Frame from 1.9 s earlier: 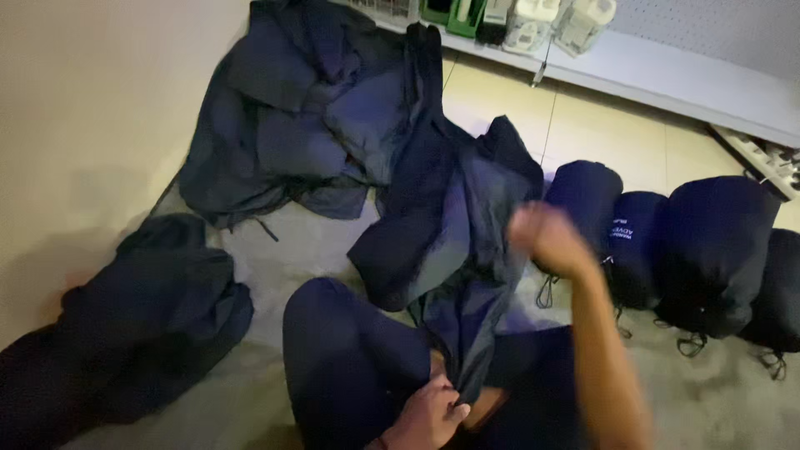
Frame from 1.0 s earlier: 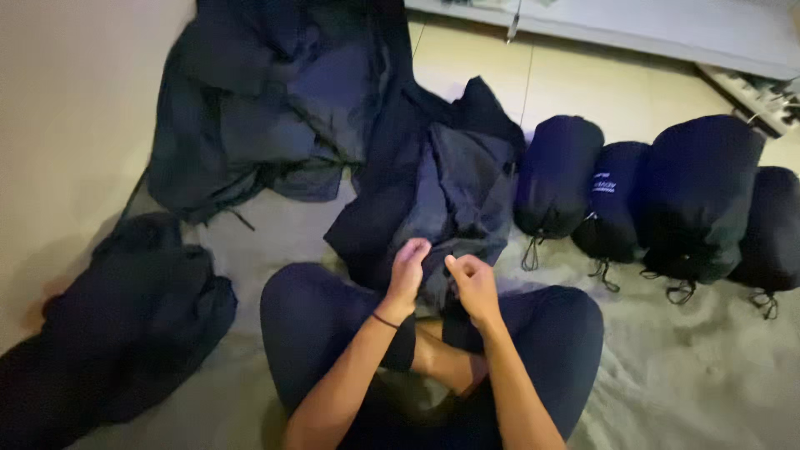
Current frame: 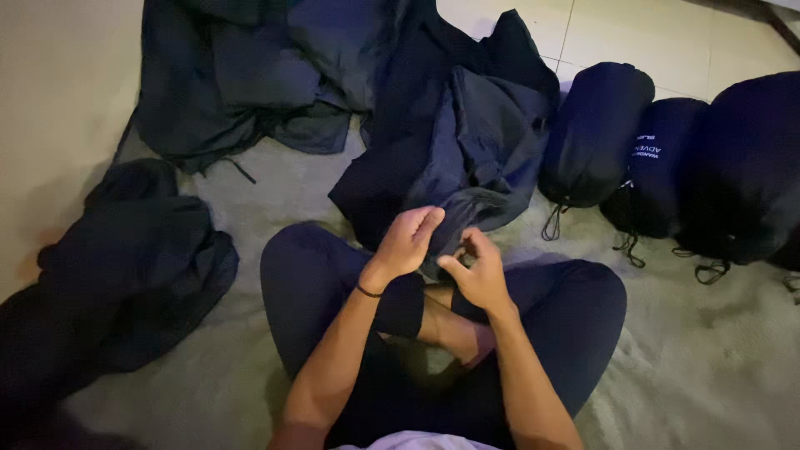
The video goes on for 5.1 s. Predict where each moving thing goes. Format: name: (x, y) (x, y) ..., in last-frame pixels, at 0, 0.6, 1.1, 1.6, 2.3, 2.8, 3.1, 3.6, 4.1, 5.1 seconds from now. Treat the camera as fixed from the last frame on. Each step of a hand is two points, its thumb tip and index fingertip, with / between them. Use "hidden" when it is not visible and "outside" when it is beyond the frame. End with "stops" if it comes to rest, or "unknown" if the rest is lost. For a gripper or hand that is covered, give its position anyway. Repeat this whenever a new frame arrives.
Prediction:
left hand: (439, 211)/(433, 235) (409, 182)/(413, 201) (406, 190)/(411, 200) (422, 218)/(426, 204) (440, 207)/(432, 228) (429, 202)/(426, 218) (433, 206)/(432, 221) (436, 208)/(433, 225) (437, 210)/(427, 227) (440, 218)/(425, 232)
right hand: (437, 257)/(456, 246) (411, 276)/(438, 282) (426, 262)/(421, 256) (455, 233)/(459, 255) (463, 230)/(462, 248) (444, 240)/(453, 260) (459, 237)/(465, 261) (469, 225)/(466, 247) (441, 245)/(453, 269) (464, 235)/(461, 255)

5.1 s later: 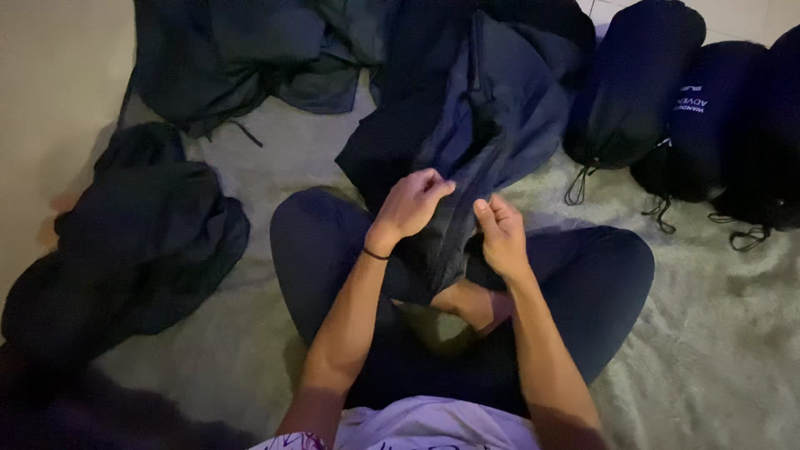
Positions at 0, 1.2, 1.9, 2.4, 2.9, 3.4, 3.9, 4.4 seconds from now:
left hand: (456, 183)/(440, 198) (460, 175)/(440, 197) (449, 168)/(436, 185) (464, 180)/(447, 203) (455, 172)/(441, 196) (454, 174)/(435, 192) (442, 161)/(437, 171) (454, 172)/(445, 190)
right hand: (482, 201)/(479, 222) (479, 197)/(484, 220) (464, 208)/(476, 235) (468, 198)/(469, 225) (473, 200)/(482, 231) (483, 195)/(486, 214) (477, 199)/(482, 221) (494, 193)/(494, 215)

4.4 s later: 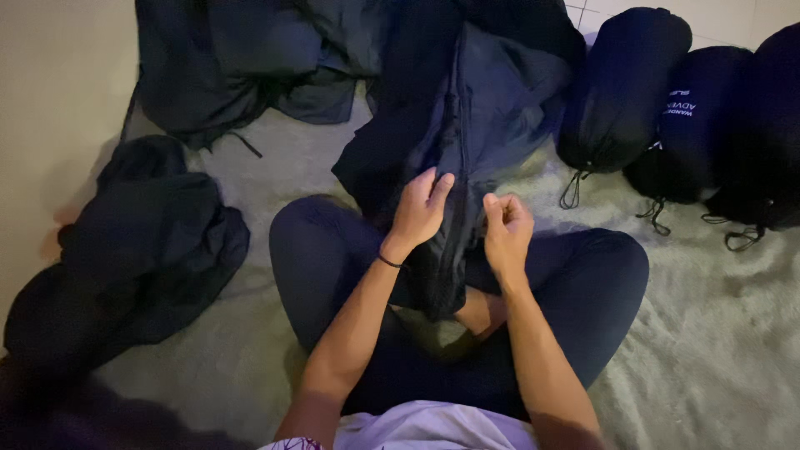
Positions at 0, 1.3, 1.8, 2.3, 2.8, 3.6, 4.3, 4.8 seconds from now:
left hand: (448, 177)/(440, 195) (442, 175)/(435, 195) (456, 178)/(443, 201) (457, 179)/(441, 197) (467, 186)/(454, 206) (463, 185)/(451, 199) (448, 177)/(440, 194) (449, 176)/(447, 197)
right hand: (488, 197)/(489, 219) (465, 204)/(471, 236) (480, 196)/(483, 218) (490, 194)/(491, 220) (472, 205)/(482, 228) (497, 191)/(497, 215) (475, 202)/(481, 235) (507, 185)/(503, 211)

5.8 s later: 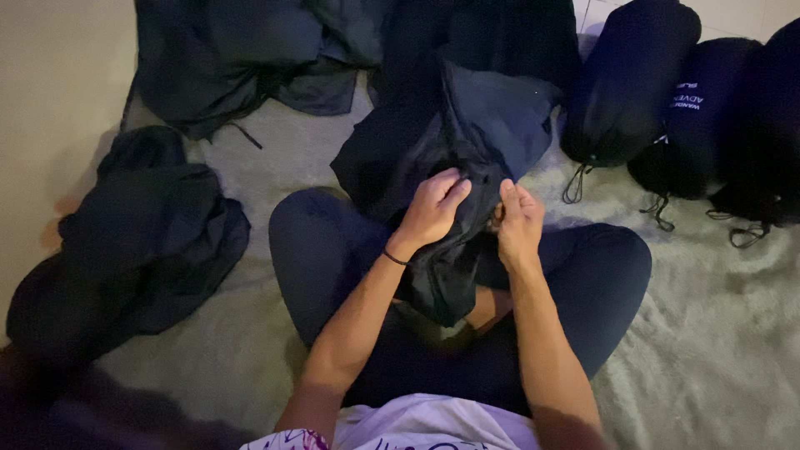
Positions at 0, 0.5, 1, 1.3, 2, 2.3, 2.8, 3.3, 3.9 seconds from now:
left hand: (466, 176)/(460, 200) (482, 183)/(452, 181) (459, 172)/(454, 187) (466, 176)/(452, 191) (470, 171)/(462, 192) (436, 162)/(445, 175) (469, 180)/(464, 197) (453, 177)/(415, 153) (441, 159)/(431, 181)
right hand: (506, 181)/(498, 207) (474, 194)/(474, 224) (486, 189)/(480, 221) (496, 185)/(492, 213) (481, 194)/(475, 222) (481, 195)/(488, 223) (498, 187)/(489, 201) (501, 190)/(499, 215) (482, 194)/(484, 220)

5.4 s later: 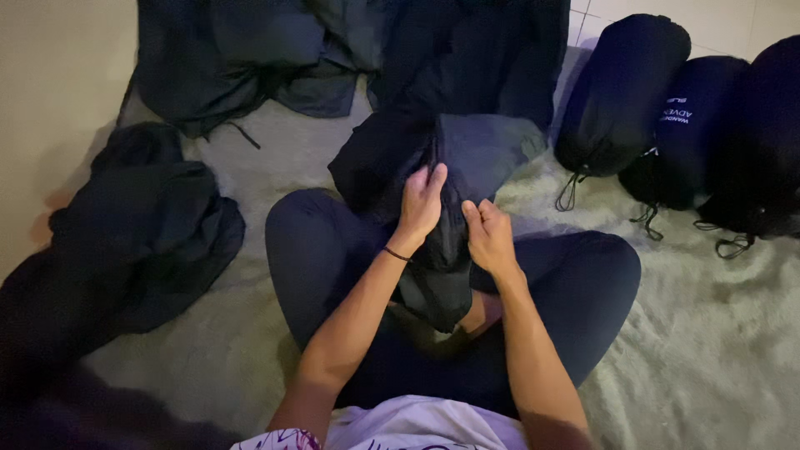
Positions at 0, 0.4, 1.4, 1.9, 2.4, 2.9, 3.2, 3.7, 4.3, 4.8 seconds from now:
left hand: (439, 165)/(444, 181) (467, 182)/(460, 208) (450, 170)/(443, 187) (440, 163)/(433, 180) (440, 167)/(444, 174) (465, 184)/(466, 191) (463, 177)/(456, 197) (426, 158)/(428, 184) (448, 174)/(448, 197) (433, 164)/(434, 185)
right hand: (469, 203)/(476, 227) (477, 197)/(483, 216) (482, 197)/(481, 222) (469, 201)/(471, 229) (498, 197)/(492, 216) (494, 193)/(491, 218) (500, 192)/(496, 219) (463, 205)/(470, 230) (493, 196)/(485, 212) (474, 205)/(471, 225)

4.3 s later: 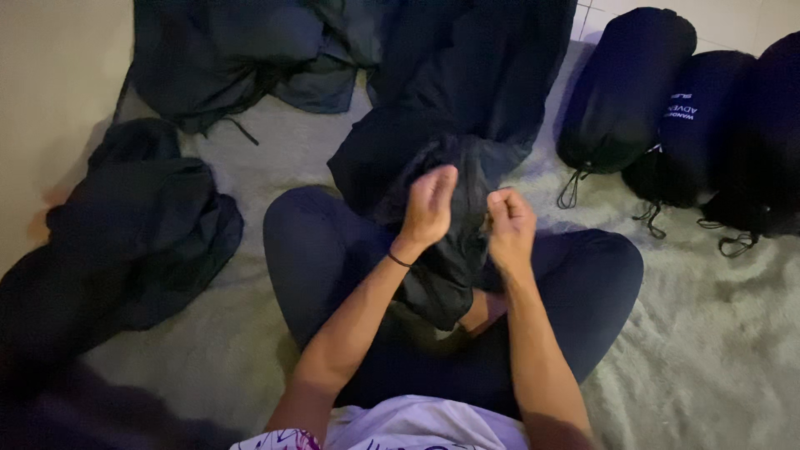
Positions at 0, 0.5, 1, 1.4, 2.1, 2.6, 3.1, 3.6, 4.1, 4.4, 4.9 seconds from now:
left hand: (450, 171)/(450, 195) (435, 161)/(436, 183) (462, 179)/(453, 201) (443, 170)/(451, 182) (460, 175)/(450, 203) (453, 169)/(451, 193) (458, 171)/(449, 181) (486, 192)/(472, 187) (485, 197)/(481, 194) (486, 203)/(484, 198) (521, 283)/(522, 293)
right hand: (495, 195)/(488, 211) (476, 204)/(474, 223) (509, 194)/(500, 221) (469, 209)/(481, 239) (493, 198)/(500, 217) (496, 199)/(501, 216) (491, 200)/(496, 217) (486, 199)/(486, 218) (499, 189)/(497, 186) (527, 184)/(524, 191) (563, 178)/(558, 185)

